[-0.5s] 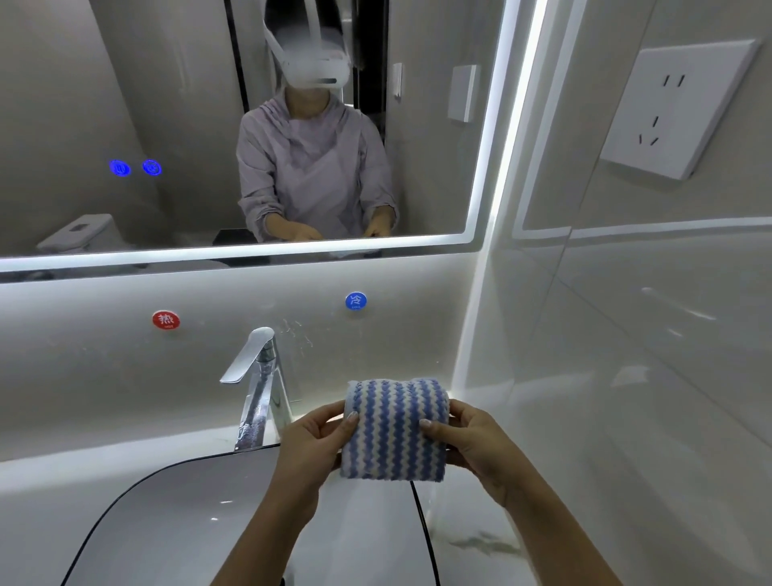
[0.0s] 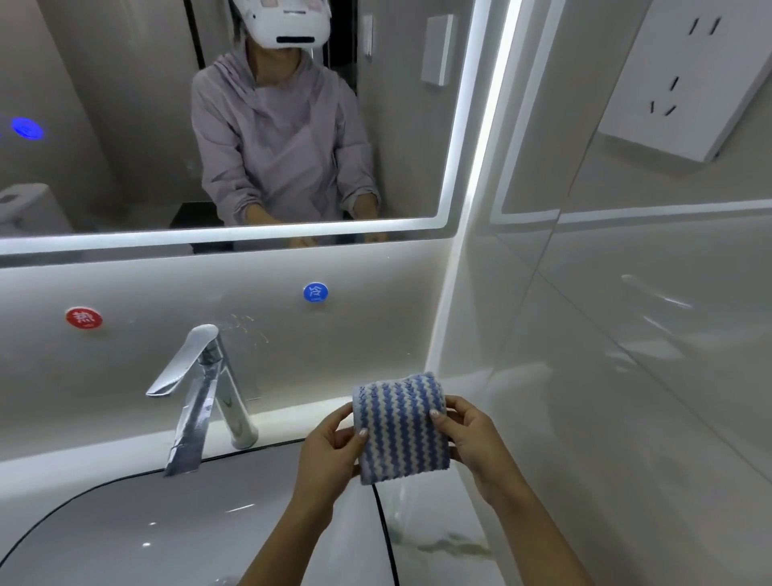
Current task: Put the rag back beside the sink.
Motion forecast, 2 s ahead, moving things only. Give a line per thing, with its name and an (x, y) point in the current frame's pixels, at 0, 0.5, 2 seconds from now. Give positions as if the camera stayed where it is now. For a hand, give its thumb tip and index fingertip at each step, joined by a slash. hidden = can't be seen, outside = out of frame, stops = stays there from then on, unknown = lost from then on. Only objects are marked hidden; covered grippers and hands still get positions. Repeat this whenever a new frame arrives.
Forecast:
blue and white striped rag: (402, 428) (411, 421) (404, 447)
left hand: (366, 429)/(363, 403) (386, 419)/(383, 402) (409, 463)/(377, 437)
right hand: (433, 410)/(427, 401) (433, 410)/(427, 406) (415, 451)/(424, 420)

